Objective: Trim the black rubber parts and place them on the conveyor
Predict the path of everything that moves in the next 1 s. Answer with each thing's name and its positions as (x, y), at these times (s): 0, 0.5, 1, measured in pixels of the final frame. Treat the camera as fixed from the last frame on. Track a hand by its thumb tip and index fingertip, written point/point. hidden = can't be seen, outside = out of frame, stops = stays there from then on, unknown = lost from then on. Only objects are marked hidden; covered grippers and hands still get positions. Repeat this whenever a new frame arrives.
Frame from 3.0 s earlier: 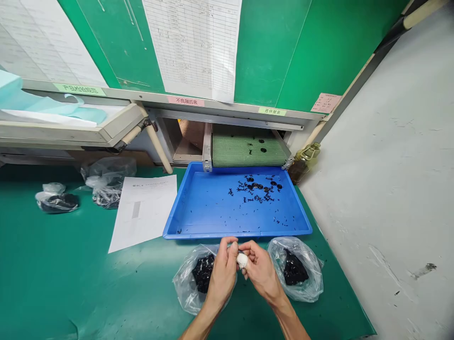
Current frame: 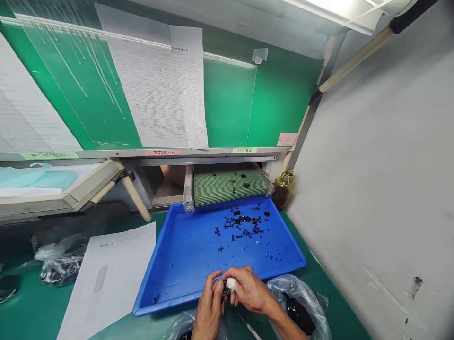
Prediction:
white cotton wad: (231, 283) (246, 188) (238, 247)
black rubber disc: (246, 185) (246, 183) (239, 242)
right hand: (235, 285)/(221, 284) (244, 186)/(245, 182) (235, 244)/(233, 243)

